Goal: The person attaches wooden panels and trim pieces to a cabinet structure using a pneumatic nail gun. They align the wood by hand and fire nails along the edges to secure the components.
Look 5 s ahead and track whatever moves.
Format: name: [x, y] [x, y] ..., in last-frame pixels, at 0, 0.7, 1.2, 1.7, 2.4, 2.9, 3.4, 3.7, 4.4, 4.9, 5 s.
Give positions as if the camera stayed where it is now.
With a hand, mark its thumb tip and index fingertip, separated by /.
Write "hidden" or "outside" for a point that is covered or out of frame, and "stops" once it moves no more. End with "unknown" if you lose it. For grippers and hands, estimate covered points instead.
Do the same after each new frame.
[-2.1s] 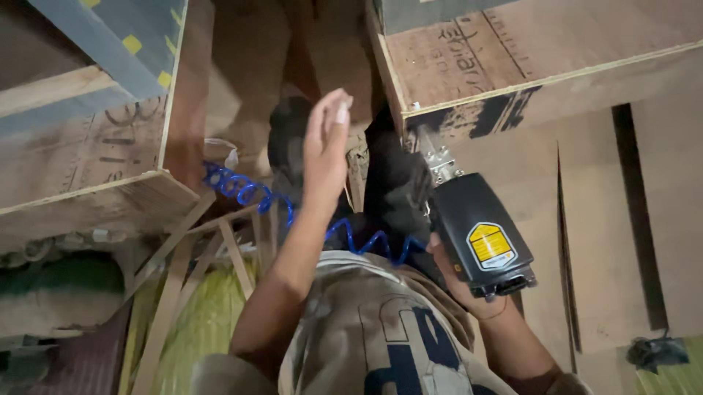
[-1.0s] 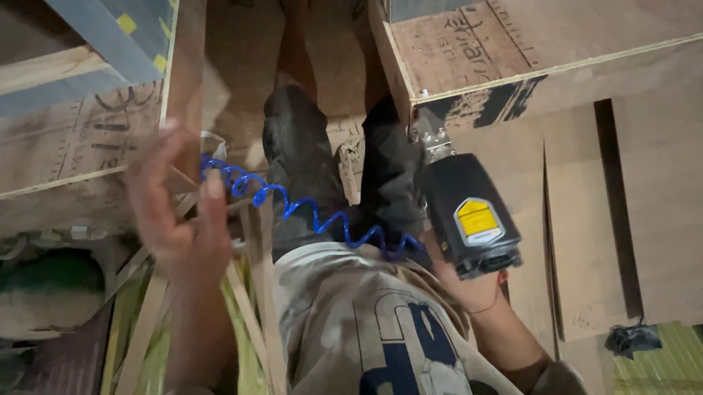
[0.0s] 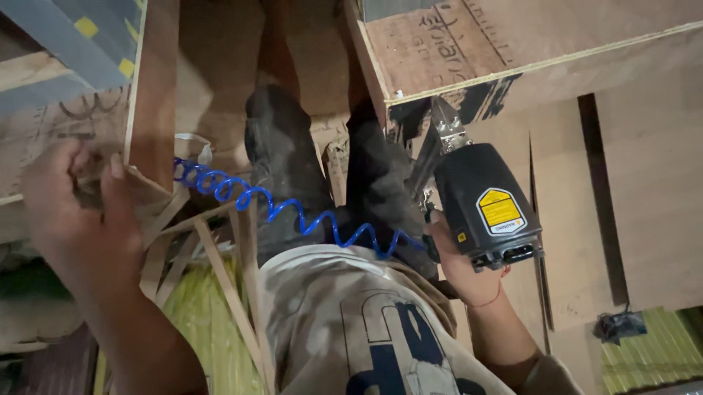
black pneumatic nail gun: [475, 195] [464, 205] [453, 194] [480, 197] [549, 222] [561, 224] [543, 219] [532, 217] [522, 219] [526, 217] [530, 214]
blue coiled air hose: [280, 208] [271, 215] [258, 232] [268, 228] [267, 210] [277, 215] [274, 216] [273, 218] [269, 222] [273, 210] [277, 209]
left hand: [111, 187]/[87, 166] [69, 103]/[50, 87] unknown
right hand: [432, 227]/[433, 221] [429, 233]/[433, 221] [420, 223]/[423, 218] [443, 217]/[455, 192] [500, 240]/[528, 208] [509, 240]/[531, 211] [492, 233]/[515, 199] [485, 232]/[497, 202] [475, 236]/[480, 214] [486, 234]/[485, 218] [491, 236]/[489, 225]

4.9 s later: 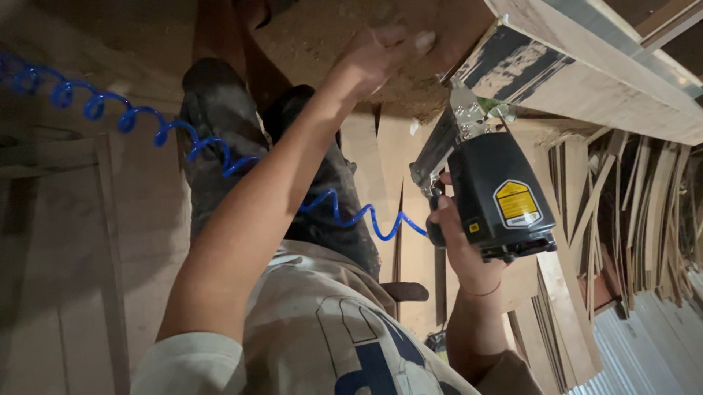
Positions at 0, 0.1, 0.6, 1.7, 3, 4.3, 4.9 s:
black pneumatic nail gun: [487, 187] [488, 186] [487, 184] [496, 180] [474, 208] [443, 178] [438, 144]
blue coiled air hose: [187, 137] [192, 138] [185, 128] [176, 129] [150, 131] [146, 130] [133, 128]
left hand: [428, 42]/[415, 47] [427, 41]/[417, 45] [420, 45]/[421, 50] [415, 41]/[404, 64] [372, 18]/[384, 10] outside [377, 4]/[392, 1]
right hand: [444, 204]/[449, 187] [446, 207]/[449, 195] [443, 205]/[450, 186] [446, 201]/[463, 173] [432, 225]/[448, 205] [410, 198]/[422, 187] [401, 178]/[405, 169]

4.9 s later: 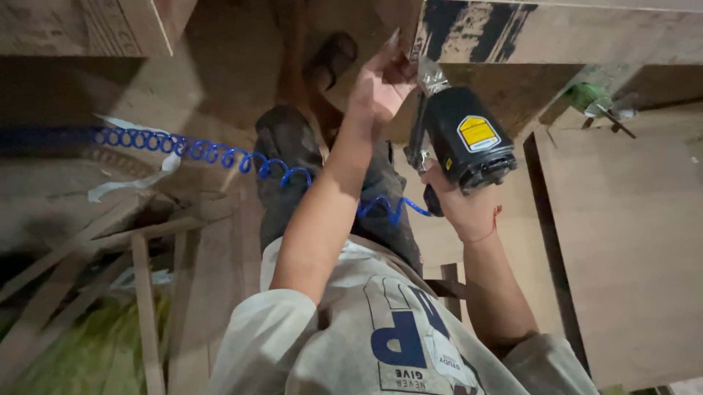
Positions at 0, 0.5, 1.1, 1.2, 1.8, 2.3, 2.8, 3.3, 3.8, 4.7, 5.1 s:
black pneumatic nail gun: [457, 134] [453, 125] [451, 105] [453, 100] [521, 157] [449, 160] [157, 105] [55, 196] [105, 181] [415, 96] [643, 144]
blue coiled air hose: [225, 156] [222, 152] [205, 153] [209, 158] [194, 151] [242, 182] [23, 282] outside hidden hidden [502, 216]
left hand: [391, 42]/[403, 36] [391, 35]/[406, 39] [228, 153]/[236, 145] [223, 174]/[230, 167] [336, 107]/[347, 101] [385, 212]/[403, 171] [182, 174]/[165, 163] [70, 245]/[67, 243] [121, 237]/[112, 240] [409, 141]/[393, 118] [572, 182]/[569, 160]
right hand: [427, 171]/[431, 162] [425, 162]/[427, 154] [432, 139]/[435, 122] [432, 126]/[434, 113] [487, 169]/[501, 155] [413, 153]/[408, 148] [353, 74]/[372, 37] [338, 6]/outside [360, 43]/[363, 19] [500, 197]/[483, 185] [609, 170]/[579, 165]

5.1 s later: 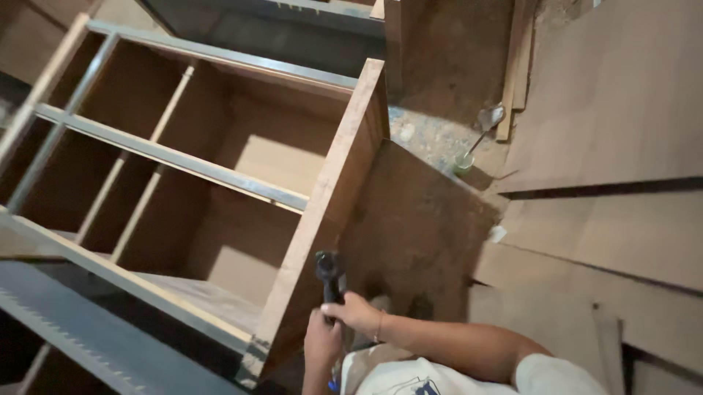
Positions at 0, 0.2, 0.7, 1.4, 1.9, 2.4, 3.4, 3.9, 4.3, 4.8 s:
black pneumatic nail gun: [330, 276] [358, 233] [406, 104] outside outside outside outside outside outside outside
blue coiled air hose: [333, 385] [317, 342] [341, 223] [381, 32] outside outside outside outside outside outside
long plywood strip: [378, 10] [378, 10] [378, 10] [378, 10] [378, 10] [378, 10] [378, 10] [378, 10] [378, 10] [423, 10]
left hand: [342, 319]/[332, 318] [366, 271]/[349, 268] [351, 172]/[338, 169] [384, 37]/[380, 36] outside outside outside outside outside outside
right hand: [325, 308]/[332, 315] [344, 255]/[349, 268] [404, 119]/[401, 122] outside outside outside outside outside unknown

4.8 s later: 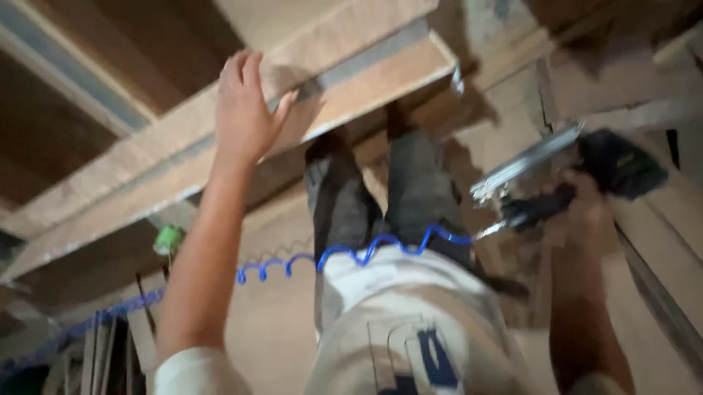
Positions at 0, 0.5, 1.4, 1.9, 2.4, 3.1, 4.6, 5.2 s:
black pneumatic nail gun: [582, 173] [556, 175] [545, 134] [528, 101] [538, 88] [526, 81] [515, 95] [504, 103]
blue coiled air hose: [291, 263] [295, 275] [318, 230] [320, 208] [371, 178] [325, 180] [306, 191] [288, 197]
long plywood strip: [209, 115] [201, 118] [197, 194] [245, 207] [254, 211] [266, 197] [262, 200] [241, 199]
left hand: [292, 103]/[255, 59] [292, 111]/[254, 58] [251, 211]/[218, 149] [276, 211]/[246, 152] [276, 211]/[245, 153] [281, 198]/[249, 146] [288, 199]/[249, 149] [420, 124]/[415, 73]
right hand: [574, 172]/[568, 171] [538, 185]/[538, 188] [503, 154]/[515, 142] [476, 128]/[496, 105] [471, 114]/[497, 98] [465, 95]/[483, 91] [460, 104]/[475, 104] [455, 110]/[469, 110]

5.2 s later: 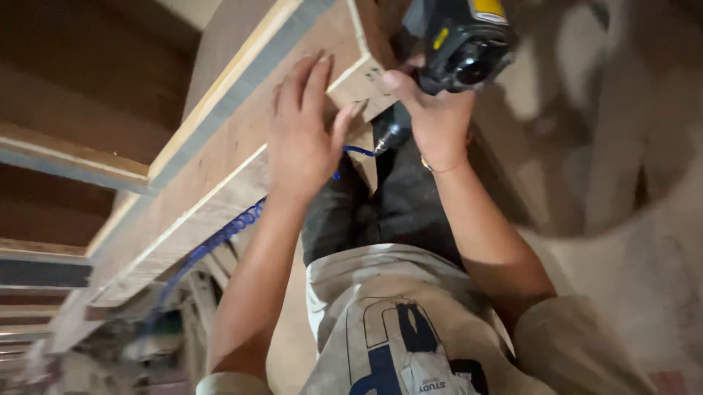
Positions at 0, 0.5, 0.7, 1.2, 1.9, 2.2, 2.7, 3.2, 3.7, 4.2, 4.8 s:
black pneumatic nail gun: [453, 49] [487, 136] [498, 147] [479, 157] [453, 178] [424, 191] [444, 186] [458, 183] [449, 184] [472, 198] [470, 206]
blue coiled air hose: [236, 225] [347, 194] [355, 193] [354, 199] [339, 208] [310, 218] [218, 235] [224, 233] [224, 236] [219, 245] [316, 226]
long plywood strip: [242, 189] [269, 181] [271, 176] [264, 182] [252, 185] [237, 191] [229, 190] [233, 193] [234, 192] [227, 196] [232, 189]
left hand: [352, 109]/[323, 57] [365, 135]/[329, 69] [357, 135]/[330, 65] [354, 136]/[324, 67] [350, 134]/[320, 66] [351, 137]/[320, 68] [358, 144]/[329, 70] [362, 147]/[336, 70] [363, 149]/[336, 72] [362, 148]/[310, 76] [205, 239]/[156, 215]
right hand: [394, 75]/[414, 68] [446, 162]/[458, 150] [447, 168]/[458, 160] [429, 187]/[434, 182] [412, 204]/[418, 195] [404, 209]/[411, 198] [414, 205]/[422, 186] [416, 218]/[428, 192] [412, 214]/[426, 182] [432, 224]/[453, 187] [433, 232]/[462, 194]

